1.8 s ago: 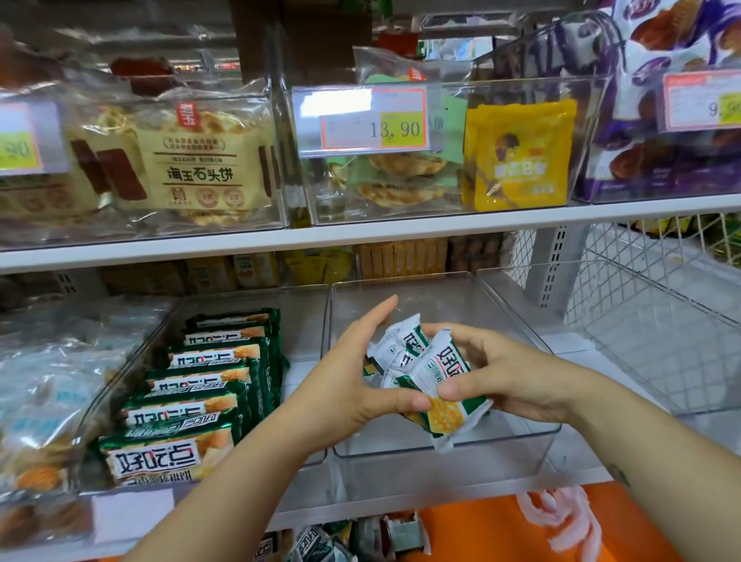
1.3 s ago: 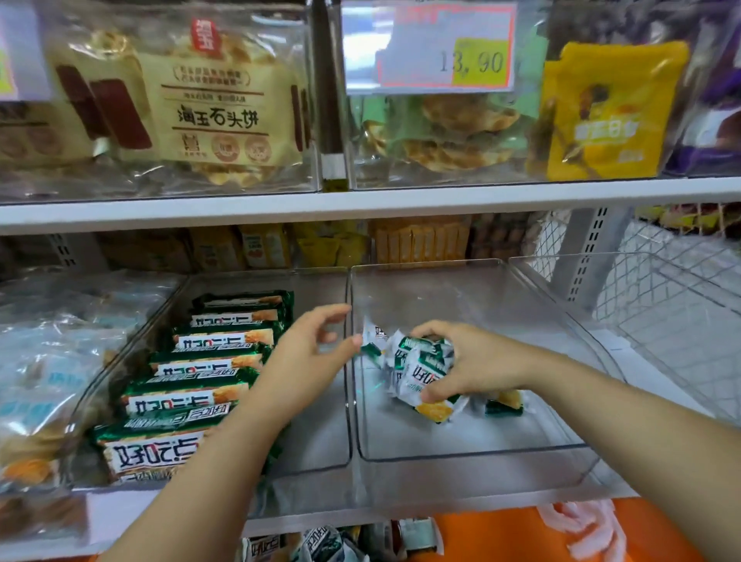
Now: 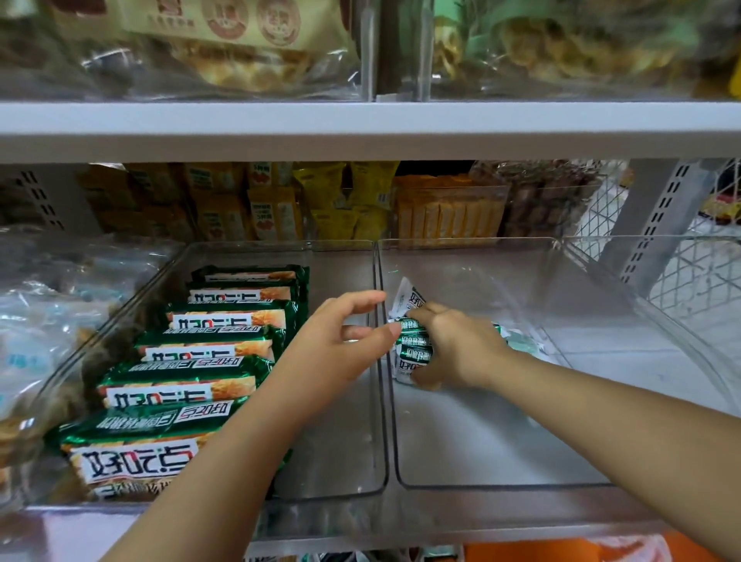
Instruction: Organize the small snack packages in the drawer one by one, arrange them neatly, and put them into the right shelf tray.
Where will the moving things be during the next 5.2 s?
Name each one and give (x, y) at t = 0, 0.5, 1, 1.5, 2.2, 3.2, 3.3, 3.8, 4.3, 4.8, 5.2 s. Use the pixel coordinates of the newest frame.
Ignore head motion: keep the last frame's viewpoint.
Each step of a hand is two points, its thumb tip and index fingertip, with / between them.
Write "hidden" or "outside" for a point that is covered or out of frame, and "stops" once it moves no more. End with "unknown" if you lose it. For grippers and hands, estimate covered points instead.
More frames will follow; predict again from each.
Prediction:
bunch of small green-white snack packets: (411, 342) (416, 340) (411, 353) (414, 340) (414, 326) stops
small green-white snack packet: hidden hidden hidden hidden (501, 360) (417, 288) (411, 284) (384, 269) (419, 291) (407, 291) (433, 313)
small green-white snack packet: (481, 377) (481, 377) (481, 377) (481, 377) (481, 377) (495, 398) (493, 401) (422, 377) stops
small green-white snack packet: hidden hidden hidden hidden (560, 397) (560, 397) (560, 397) (560, 397) (563, 394) (515, 330) (584, 297)
left hand: (400, 320)/(392, 285) (397, 321)/(391, 286) (398, 321)/(392, 287) (397, 321)/(393, 289) (400, 322)/(395, 290) (416, 295)/(397, 259) (408, 288)/(392, 262) (386, 256)/(365, 228) (413, 275)/(393, 249) (400, 269)/(393, 256) (440, 283)/(423, 288)
right hand: (413, 373)/(404, 312) (409, 374)/(400, 308) (414, 386)/(387, 310) (414, 371)/(405, 303) (502, 380)/(494, 342) (489, 392)/(482, 363) (491, 407)/(481, 376) (460, 355)/(453, 333) (543, 382)/(532, 388) (516, 351)/(494, 296) (533, 341)/(541, 269)

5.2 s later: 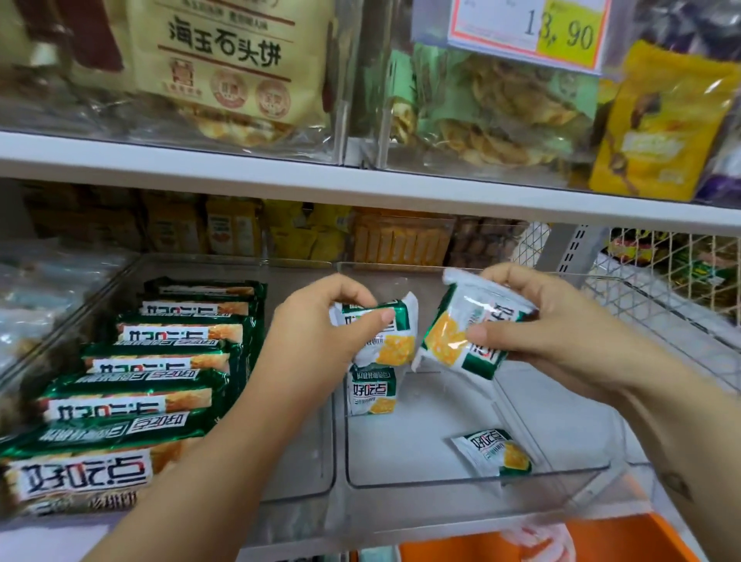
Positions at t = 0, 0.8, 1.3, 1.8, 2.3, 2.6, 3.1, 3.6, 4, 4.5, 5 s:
small green-white snack packet: (380, 333) (391, 333) (379, 320) (390, 403) (375, 394) (375, 393) (375, 393) (375, 393) (375, 393) hidden hidden
small green-white snack packet: (475, 327) (441, 358) (432, 342) (395, 430) (372, 428) (371, 426) (371, 426) (371, 426) (371, 426) hidden hidden
small green-white snack packet: (493, 453) (493, 453) (493, 453) (493, 453) (489, 452) (487, 451) (401, 433) (379, 450) (377, 464) (380, 478) (380, 478)
left hand: (387, 307)/(373, 311) (419, 302)/(403, 300) (430, 357)/(417, 273) (358, 344)/(364, 296) (355, 349)/(369, 310) (356, 347)/(370, 313) (356, 349)/(369, 316) (356, 348)/(368, 315) (324, 379)/(348, 359) outside outside
right hand: (457, 357)/(466, 300) (443, 377)/(443, 310) (429, 366)/(418, 296) (400, 450)/(389, 396) (369, 439)/(390, 385) (498, 460)/(460, 416) (409, 444)/(393, 414) (379, 461)/(387, 411) (383, 446)/(394, 443) outside outside

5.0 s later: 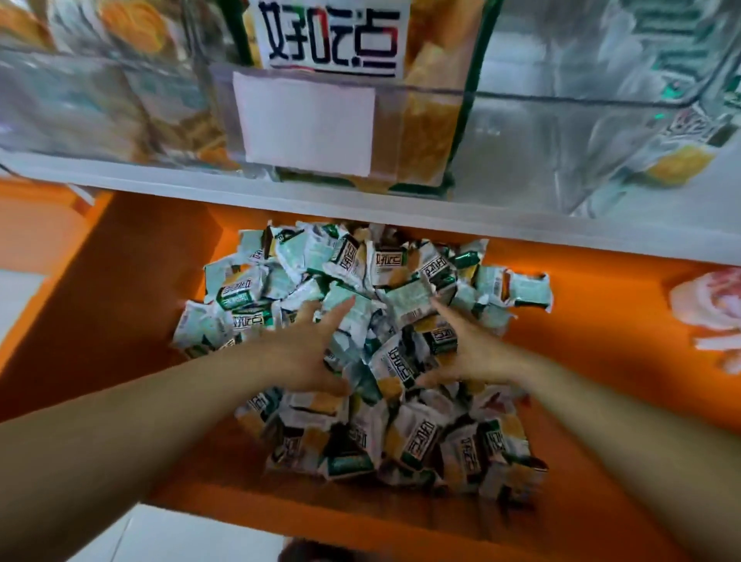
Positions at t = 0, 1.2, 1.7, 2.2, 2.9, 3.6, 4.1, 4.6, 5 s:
handful of small green-white snack packets: (382, 342) (376, 384) (386, 376) (396, 368) (412, 354) hidden hidden outside outside
left hand: (348, 392)/(358, 294) (356, 409)/(380, 316) (375, 415)/(391, 332) (372, 406)/(394, 328) (380, 397)/(406, 317) (603, 496)/outside unknown
right hand: (409, 384)/(424, 292) (403, 463)/(376, 363) (409, 457)/(380, 363) (408, 434)/(395, 372) (417, 414)/(404, 357) (727, 561)/outside unknown

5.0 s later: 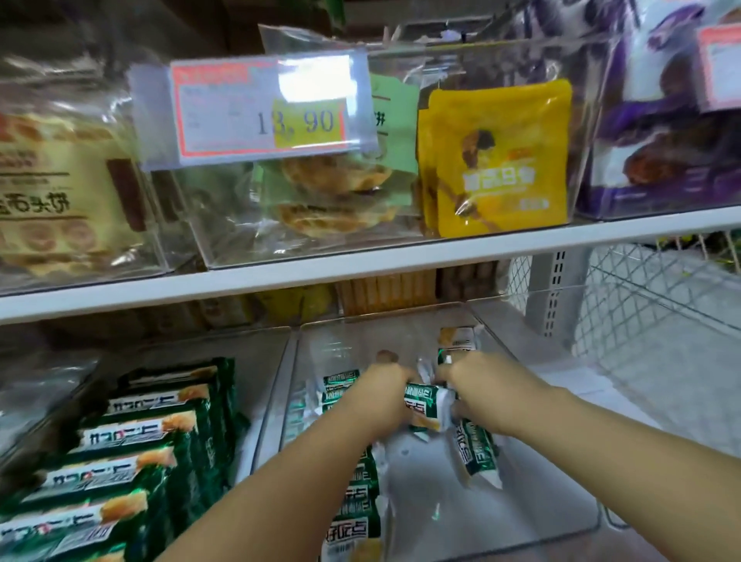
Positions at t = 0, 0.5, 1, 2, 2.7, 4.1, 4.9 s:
small green-white snack packet: (424, 406) (390, 387) (300, 544) outside (283, 489) (349, 507) (348, 505)
small green-white snack packet: hidden (474, 395) (487, 555) outside (339, 521) (359, 538) (354, 543)
left hand: (417, 418)/(419, 383) (403, 404)/(383, 370) outside/(269, 537) outside outside/(340, 459) (291, 507)/(299, 461) (293, 452)/(305, 427)
right hand: (461, 394)/(442, 379) (477, 403)/(452, 377) outside/(480, 532) outside outside/(337, 457) (336, 554)/(309, 483) (416, 397)/(400, 373)

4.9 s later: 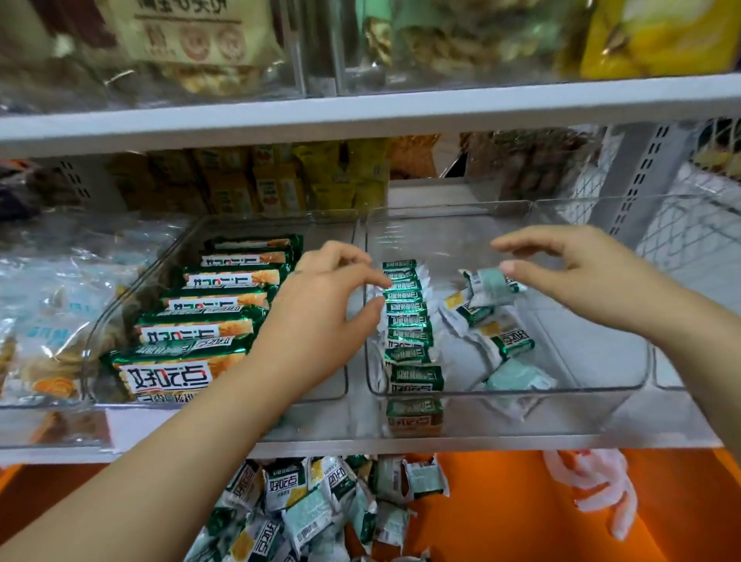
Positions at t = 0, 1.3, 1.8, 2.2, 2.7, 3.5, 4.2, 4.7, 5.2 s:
small green-white snack packet: (491, 285) (603, 260) (652, 237) (682, 233) (669, 217) (461, 241) (428, 276) (414, 271) (414, 271)
small green-white snack packet: (465, 311) (465, 311) (472, 310) (484, 307) (509, 232) (481, 226) (443, 262) stops
small green-white snack packet: hidden hidden (500, 285) (500, 285) (500, 285) (500, 285) (490, 285) (483, 285) (477, 309)
left hand: (379, 298)/(388, 281) (573, 243)/(568, 250) (473, 300)/(470, 280) (483, 312)/(484, 284) (501, 243)/(507, 230) (399, 243)/(394, 214) (388, 248)/(394, 228) stops
right hand: (495, 264)/(479, 244) (587, 254)/(598, 216) (627, 237)/(637, 207) (629, 239)/(644, 219) (567, 244)/(596, 204) (466, 259)/(472, 228) (452, 287)/(437, 246) (496, 291)/(485, 263) (466, 297)/(493, 311)

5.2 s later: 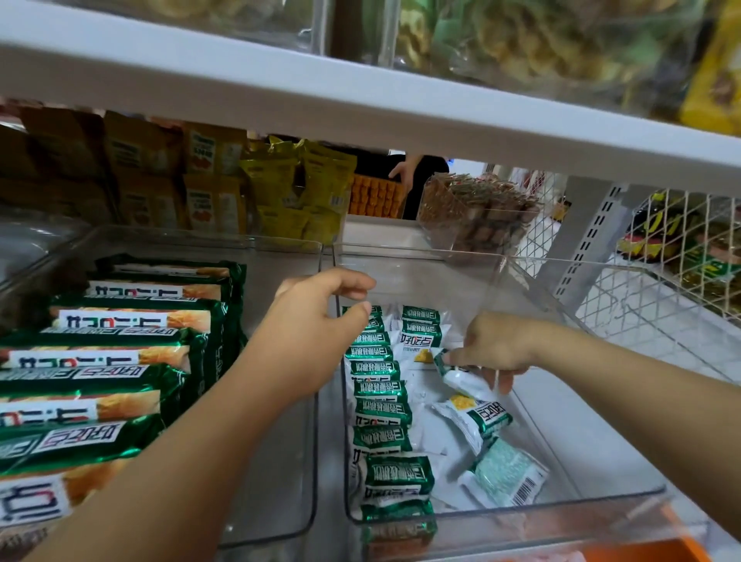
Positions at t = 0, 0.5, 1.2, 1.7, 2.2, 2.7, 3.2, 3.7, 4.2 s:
small green-white snack packet: (465, 378) (439, 392) (421, 357) (425, 350) stops
small green-white snack packet: (476, 418) (476, 418) (476, 418) (471, 419) (438, 374) (451, 376) (430, 368) (435, 373) (435, 373)
small green-white snack packet: (506, 475) (506, 475) (506, 475) (506, 475) (506, 475) (506, 475) (506, 475) (472, 470) (472, 409)
right hand: (442, 357)/(472, 376) (435, 385)/(445, 381) (432, 368)/(437, 349) (482, 434)/(433, 390) (444, 363)/(457, 374) (454, 386)/(455, 359) (433, 370)/(434, 350) (499, 484)/(443, 445) (463, 379)/(464, 377)

